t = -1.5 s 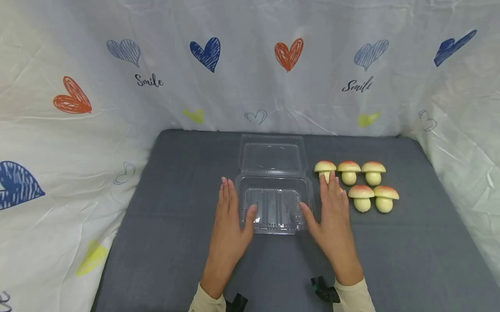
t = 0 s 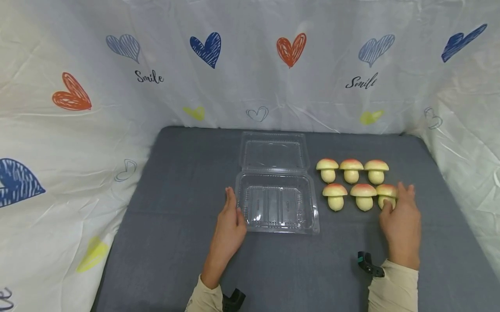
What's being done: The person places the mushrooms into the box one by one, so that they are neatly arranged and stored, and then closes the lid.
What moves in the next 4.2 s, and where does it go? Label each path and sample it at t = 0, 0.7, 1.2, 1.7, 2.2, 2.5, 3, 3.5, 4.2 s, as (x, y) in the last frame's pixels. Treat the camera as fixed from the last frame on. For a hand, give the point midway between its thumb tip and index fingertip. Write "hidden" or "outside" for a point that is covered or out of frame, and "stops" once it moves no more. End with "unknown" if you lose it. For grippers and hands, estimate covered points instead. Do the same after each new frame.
yellow toy mushroom with red cap: (387, 195) (390, 196) (395, 188) (359, 180) (323, 179) (301, 181) (279, 187) (265, 188) (258, 189)
right hand: (396, 192) (396, 197) (400, 190) (364, 181) (326, 182) (304, 185) (279, 190) (265, 191) (257, 192)

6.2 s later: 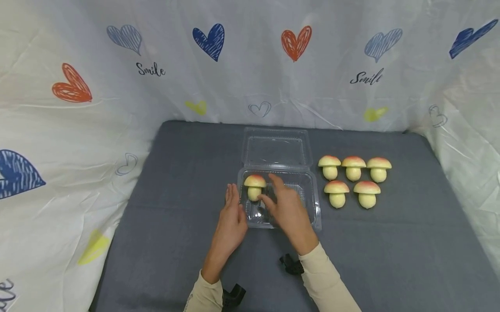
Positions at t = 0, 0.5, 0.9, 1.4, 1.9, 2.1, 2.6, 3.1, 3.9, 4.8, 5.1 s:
yellow toy mushroom with red cap: (366, 193) (366, 193) (366, 193) (366, 193) (366, 193) (366, 193) (366, 193) (366, 193) (365, 193) (353, 184) (350, 182)
right hand: (262, 186) (281, 176) (308, 167) (347, 167) (370, 177) (371, 181) (370, 189) (369, 192) (369, 194) (357, 183) (352, 181)

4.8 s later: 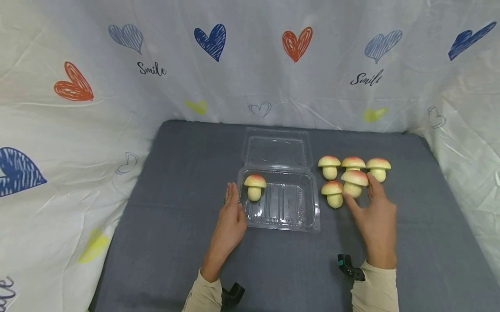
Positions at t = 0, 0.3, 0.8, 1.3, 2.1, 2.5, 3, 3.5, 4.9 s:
yellow toy mushroom with red cap: (354, 183) (351, 180) (329, 179) (310, 181) (291, 186) (285, 187) (281, 189) (279, 189) (278, 188)
right hand: (357, 183) (352, 181) (330, 181) (312, 183) (292, 189) (286, 190) (282, 191) (279, 191) (277, 190)

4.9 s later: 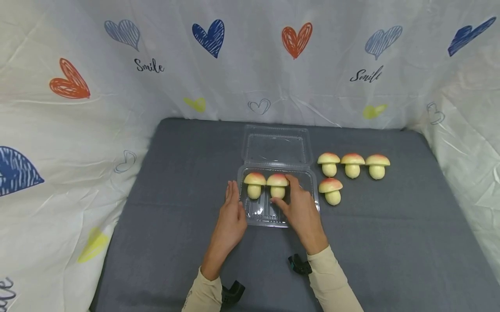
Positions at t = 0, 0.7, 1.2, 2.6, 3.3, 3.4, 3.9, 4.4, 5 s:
right hand: (277, 188) (282, 185) (295, 180) (336, 184) (331, 190) (332, 190) (334, 190) (336, 190) (336, 186)

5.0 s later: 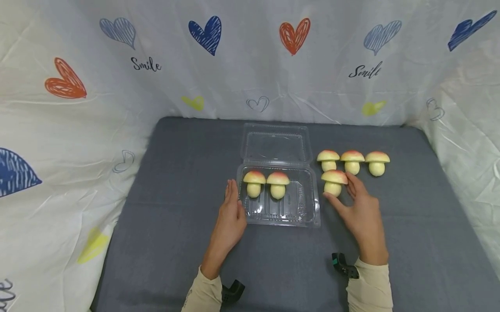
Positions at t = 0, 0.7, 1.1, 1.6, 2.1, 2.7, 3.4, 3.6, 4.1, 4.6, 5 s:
yellow toy mushroom with red cap: (334, 182) (321, 182) (317, 182) (311, 183) (307, 183) (303, 183) (299, 182) (299, 182) (297, 181) stops
right hand: (335, 184) (323, 185) (318, 187) (311, 187) (307, 187) (303, 186) (298, 185) (297, 185) (295, 184) stops

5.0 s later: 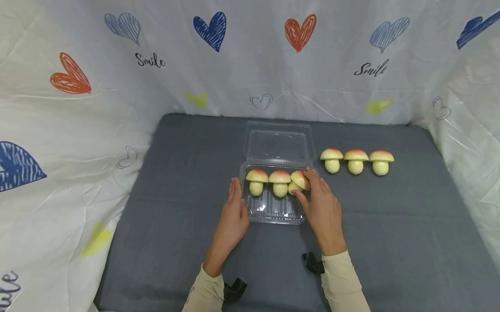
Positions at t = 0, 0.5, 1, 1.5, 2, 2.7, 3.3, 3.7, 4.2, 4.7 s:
right hand: (296, 183) (296, 181) (299, 179) (320, 174) (349, 165) (378, 161) (386, 162) (388, 163) (386, 160) (383, 159)

